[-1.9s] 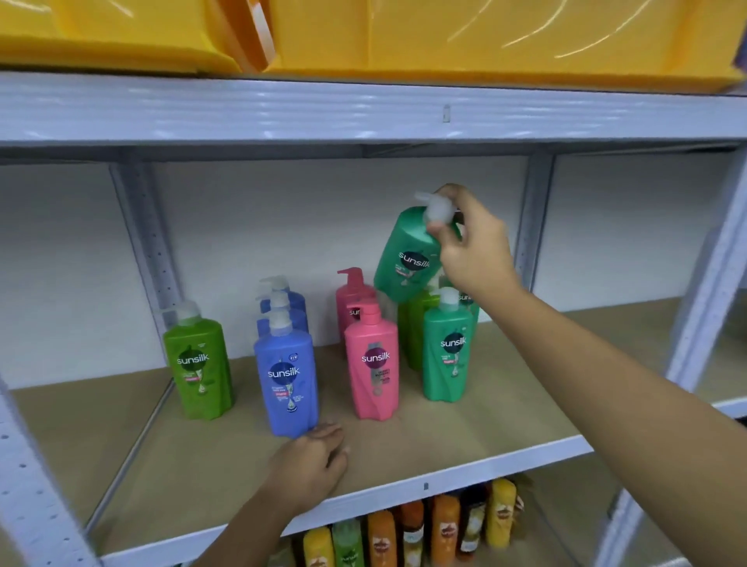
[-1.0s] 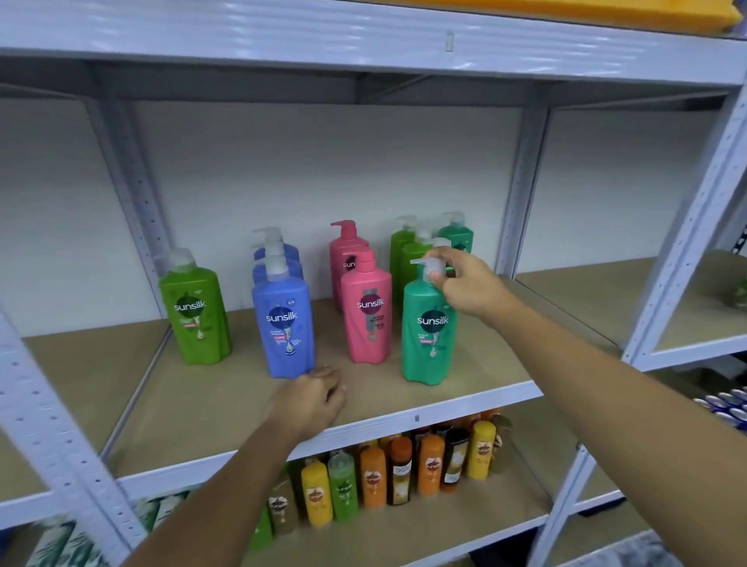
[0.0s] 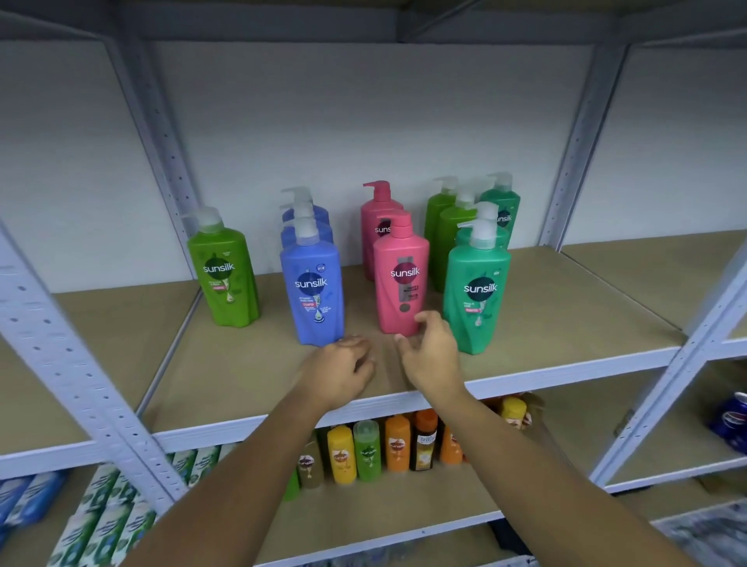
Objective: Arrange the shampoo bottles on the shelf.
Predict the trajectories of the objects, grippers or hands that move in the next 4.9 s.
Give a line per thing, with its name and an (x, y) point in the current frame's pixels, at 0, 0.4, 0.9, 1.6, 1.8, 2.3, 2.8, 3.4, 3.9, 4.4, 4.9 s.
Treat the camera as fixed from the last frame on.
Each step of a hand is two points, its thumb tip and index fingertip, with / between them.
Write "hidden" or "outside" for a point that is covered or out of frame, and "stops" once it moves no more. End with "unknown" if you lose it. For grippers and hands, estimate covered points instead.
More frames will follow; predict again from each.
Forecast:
teal Sunsilk pump bottle: (475, 295) (475, 295) (475, 295) (475, 295) (475, 295) (475, 295) (475, 295) (479, 292) (473, 291) (502, 276) (508, 263)
teal Sunsilk pump bottle: (486, 231) (486, 231) (486, 231) (486, 231) (486, 231) (486, 231) (486, 231) (486, 231) (560, 224) (595, 219) (578, 207)
pink Sunsilk pump bottle: (402, 278) (395, 275) (393, 260) stops
left hand: (372, 359)/(365, 351) (370, 355)/(367, 352) (369, 353)/(368, 342) (368, 353)/(365, 348) (369, 354)/(364, 350) (371, 361)/(369, 352) (428, 357)/(420, 326) (487, 333)/(451, 283) (485, 334)/(451, 295) (513, 316)/(487, 282) (517, 301)/(493, 267)
right hand: (397, 337)/(414, 317) (390, 319)/(417, 298) (391, 303)/(416, 283) (388, 306)/(409, 287) (390, 333)/(400, 311) (440, 369)/(434, 356) (483, 345)/(486, 341) (499, 296)/(513, 265) (479, 301)/(484, 270) (513, 286)/(519, 255) (520, 267)/(524, 244)

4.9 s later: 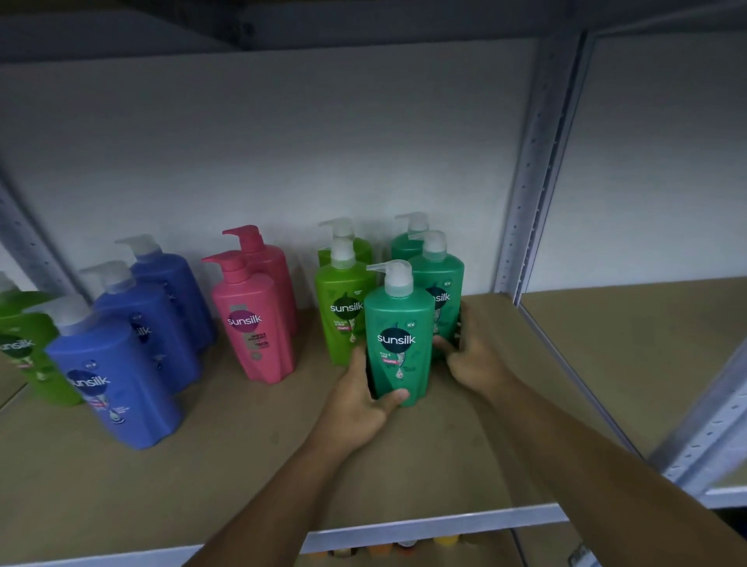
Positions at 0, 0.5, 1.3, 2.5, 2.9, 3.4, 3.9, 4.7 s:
teal Sunsilk pump bottle: (398, 341) (399, 342) (399, 341) (436, 341) stops
teal Sunsilk pump bottle: (438, 297) (439, 297) (437, 298) (424, 286) stops
left hand: (408, 394)/(383, 343) (405, 393)/(384, 343) (404, 393)/(382, 343) (427, 395)/(414, 365) (417, 404)/(410, 365) (421, 406)/(408, 363) (408, 428)/(395, 386) (185, 513)/(187, 470)
right hand: (433, 337)/(441, 306) (434, 339)/(444, 308) (431, 343)/(437, 311) (448, 384)/(451, 349) (449, 399)/(459, 357) (454, 401)/(461, 360) (447, 445)/(455, 408) (211, 513)/(216, 459)

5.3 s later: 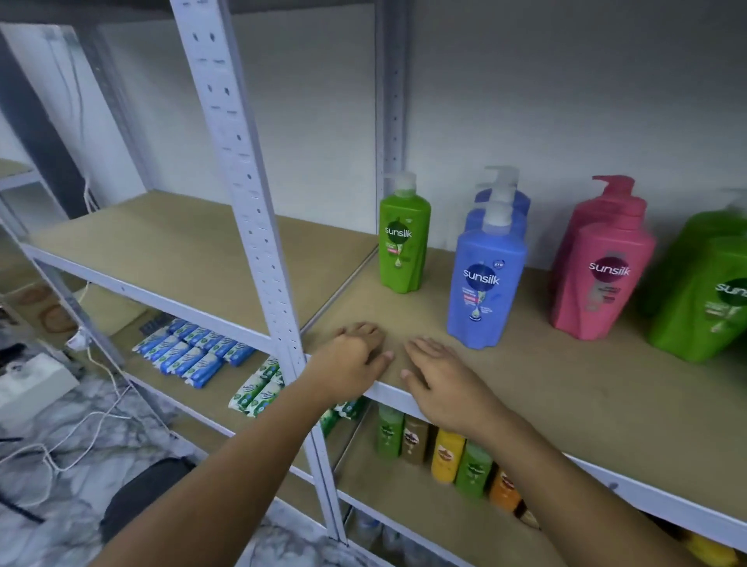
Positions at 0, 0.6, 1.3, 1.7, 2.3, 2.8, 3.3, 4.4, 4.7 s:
lime green Sunsilk pump bottle: (403, 238) (403, 238) (402, 241) (400, 259) (413, 302) (489, 337) (607, 361) outside outside
left hand: (390, 352)/(377, 342) (384, 317)/(373, 305) (381, 314)/(371, 300) (363, 312)/(365, 297) (381, 334)/(393, 319) (440, 386)/(462, 362) (567, 422)/(570, 373) (688, 387)/(677, 349) (693, 388)/(679, 349)
right hand: (404, 366)/(406, 336) (397, 293)/(424, 269) (387, 278)/(417, 259) (383, 299)/(413, 281) (404, 351)/(432, 316) (471, 386)/(503, 347) (575, 413)/(620, 371) (719, 400)/outside (722, 399)/outside

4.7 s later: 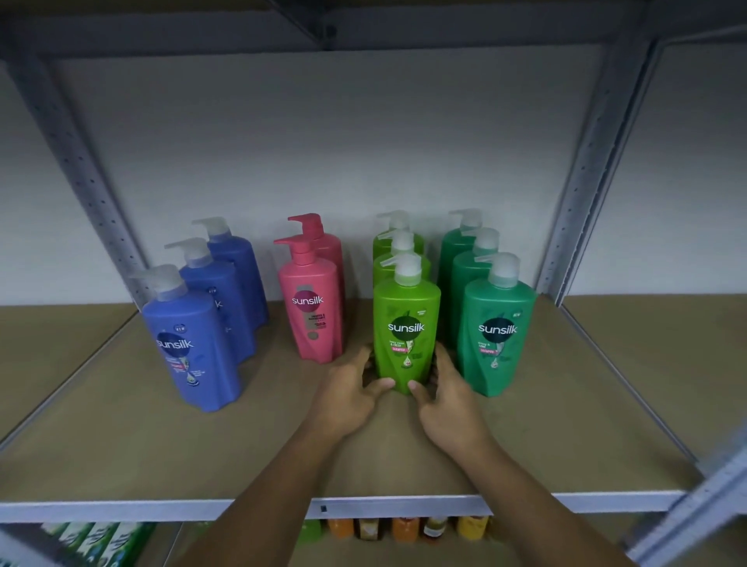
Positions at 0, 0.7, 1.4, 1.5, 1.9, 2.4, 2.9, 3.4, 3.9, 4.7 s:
left hand: (393, 382)/(383, 350) (392, 382)/(384, 352) (387, 405)/(382, 379) (399, 415)/(397, 393) (435, 415)/(433, 392) (430, 414)/(430, 392) (414, 393)/(379, 358) (416, 383)/(384, 358) (413, 385)/(383, 359) (281, 434)/(273, 425)
right hand: (408, 385)/(424, 336) (411, 387)/(421, 338) (436, 404)/(443, 366) (463, 403)/(467, 377) (483, 384)/(515, 344) (487, 380)/(509, 342) (478, 384)/(503, 349) (479, 380)/(503, 351) (472, 413)/(497, 389) (318, 432)/(329, 394)

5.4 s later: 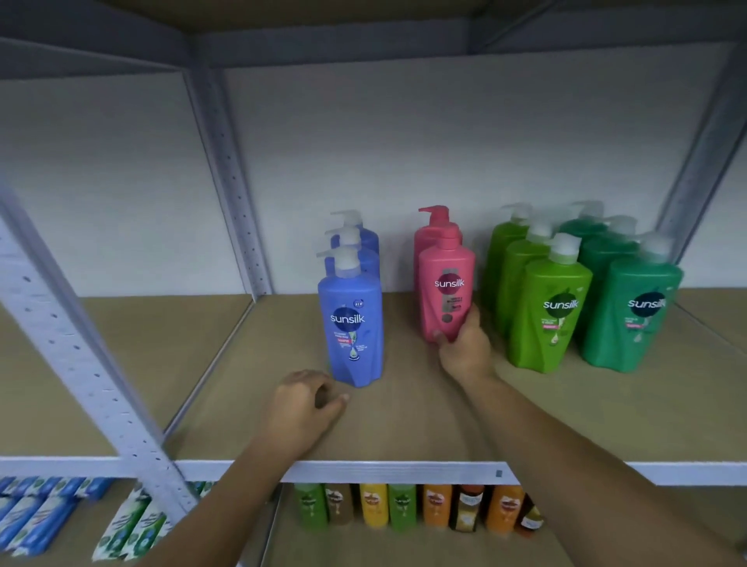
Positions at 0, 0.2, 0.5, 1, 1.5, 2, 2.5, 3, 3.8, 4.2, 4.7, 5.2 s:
left hand: (346, 395)/(332, 391) (348, 386)/(330, 375) (351, 383)/(335, 357) (361, 377)/(344, 339) (361, 373)/(340, 338) (352, 374)/(336, 342) (347, 376)/(333, 350) (345, 399)/(333, 376) (420, 494)/(391, 453) outside outside outside
right hand: (437, 335)/(471, 307) (435, 334)/(467, 311) (432, 337)/(459, 320) (369, 363)/(376, 341) (369, 365)/(372, 338) (370, 371)/(372, 340) (386, 393)/(396, 363) (394, 396)/(402, 367) (481, 502)/(465, 446) outside outside outside

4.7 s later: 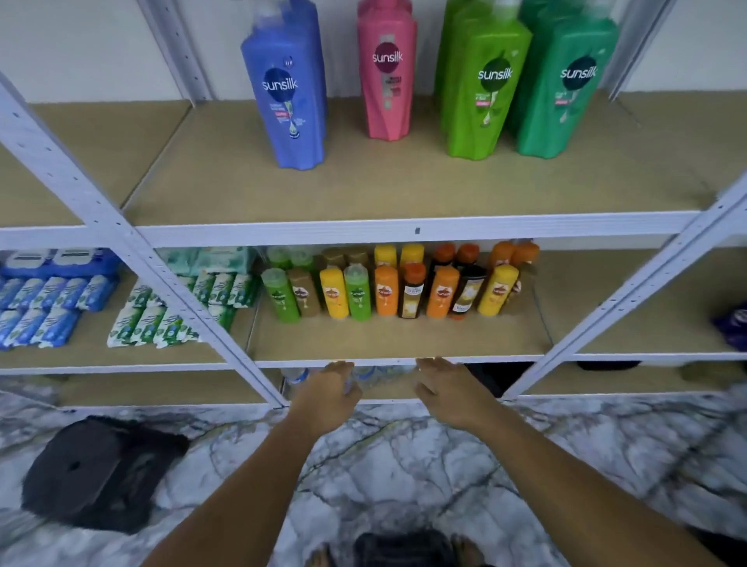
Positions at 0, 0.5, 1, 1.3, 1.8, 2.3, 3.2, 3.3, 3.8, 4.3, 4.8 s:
left hand: (354, 384)/(348, 366) (386, 390)/(376, 375) (378, 373)/(371, 369) (363, 358)/(356, 353) (361, 344)/(352, 327) (334, 351)/(328, 346) (334, 350)/(326, 337) (334, 350)/(326, 337) (334, 350)/(325, 335) (334, 351)/(324, 335) (300, 336)/(292, 342)
right hand: (417, 383)/(419, 360) (446, 395)/(447, 376) (426, 378)/(431, 361) (412, 368)/(420, 351) (406, 340)/(407, 326) (369, 347)/(375, 340) (354, 351)/(352, 337) (354, 351)/(352, 336) (354, 352)/(351, 335) (353, 352)/(350, 335) (313, 345)/(316, 327)

